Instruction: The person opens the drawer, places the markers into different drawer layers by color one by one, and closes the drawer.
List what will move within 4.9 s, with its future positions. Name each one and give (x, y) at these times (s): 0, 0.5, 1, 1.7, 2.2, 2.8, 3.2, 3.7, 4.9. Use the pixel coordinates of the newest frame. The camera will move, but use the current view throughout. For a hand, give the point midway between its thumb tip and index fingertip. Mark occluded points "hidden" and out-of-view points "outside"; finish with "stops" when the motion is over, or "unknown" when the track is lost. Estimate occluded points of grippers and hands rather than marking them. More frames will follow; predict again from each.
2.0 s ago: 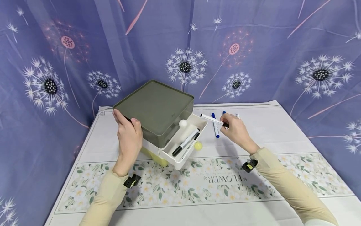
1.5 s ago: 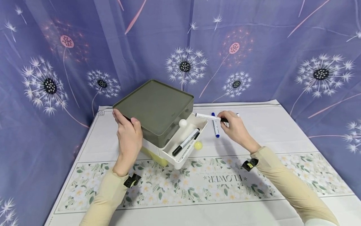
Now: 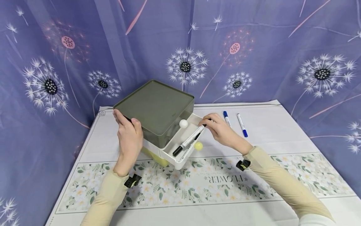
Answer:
white marker with black cap: (193, 136) (190, 142) (186, 144) (185, 141) stops
right hand: (205, 125) (198, 133) (196, 135) (205, 132) (205, 141) (199, 146) (197, 147) (195, 146) (192, 145)

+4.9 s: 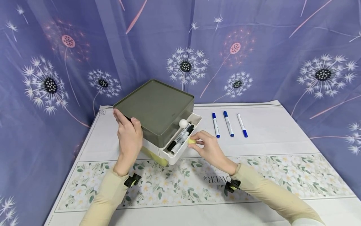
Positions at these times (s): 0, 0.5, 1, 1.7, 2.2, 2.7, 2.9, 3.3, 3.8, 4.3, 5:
white drawer with yellow knob: (179, 140) (179, 140) (178, 140) (176, 139) (175, 139) (173, 139) (172, 140) stops
yellow-green drawer with gray knob: (159, 159) (159, 159) (159, 159) (159, 159) (159, 159) (159, 159) (159, 159) (159, 159) (159, 159) (159, 159) (173, 150)
right hand: (192, 145) (191, 144) (189, 143) (188, 142) (186, 141) (184, 140) (183, 139) (182, 139) (182, 138) (183, 139) (182, 145)

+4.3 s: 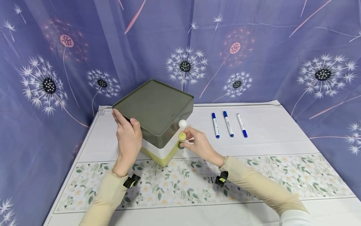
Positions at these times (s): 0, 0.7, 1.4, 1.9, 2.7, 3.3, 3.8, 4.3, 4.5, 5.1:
yellow-green drawer with gray knob: (171, 153) (172, 151) (173, 151) (173, 151) (175, 150) (177, 149) (178, 150) stops
right hand: (183, 140) (181, 145) (181, 145) (181, 146) (183, 147) (186, 150) (189, 152) (192, 153) stops

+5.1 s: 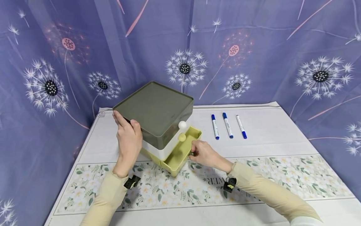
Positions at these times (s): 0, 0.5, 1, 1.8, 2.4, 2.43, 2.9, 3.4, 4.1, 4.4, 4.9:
white marker with blue cap and end: (215, 127) (215, 127) (215, 127) (215, 127) (214, 126) (214, 126) (213, 128) (212, 128) (209, 129) stops
right hand: (193, 155) (194, 155) (198, 149) (210, 135) (218, 132) (218, 132) (220, 138) (221, 140) (220, 138) stops

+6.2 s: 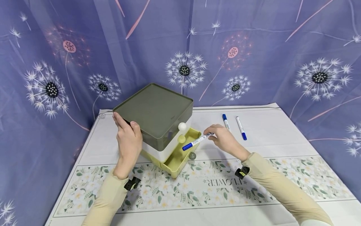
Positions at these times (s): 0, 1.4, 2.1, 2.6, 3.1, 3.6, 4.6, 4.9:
white marker with blue cap and end: (197, 142) (184, 156) stops
right hand: (208, 136) (194, 145) (193, 145) (201, 134) (213, 130) (226, 126) (231, 134) (229, 135)

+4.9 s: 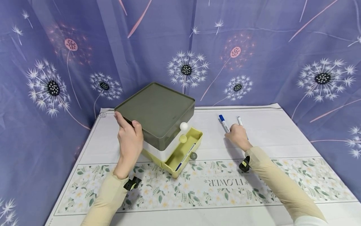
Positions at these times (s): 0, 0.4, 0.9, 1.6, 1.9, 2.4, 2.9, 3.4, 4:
white marker with blue cap: (226, 127) (222, 124) (217, 124) (213, 125) (211, 125) (210, 129) (206, 132) (201, 137) (192, 145)
right hand: (231, 135) (228, 133) (226, 132) (223, 132) (222, 132) (220, 133) (217, 133) (211, 134) (202, 138)

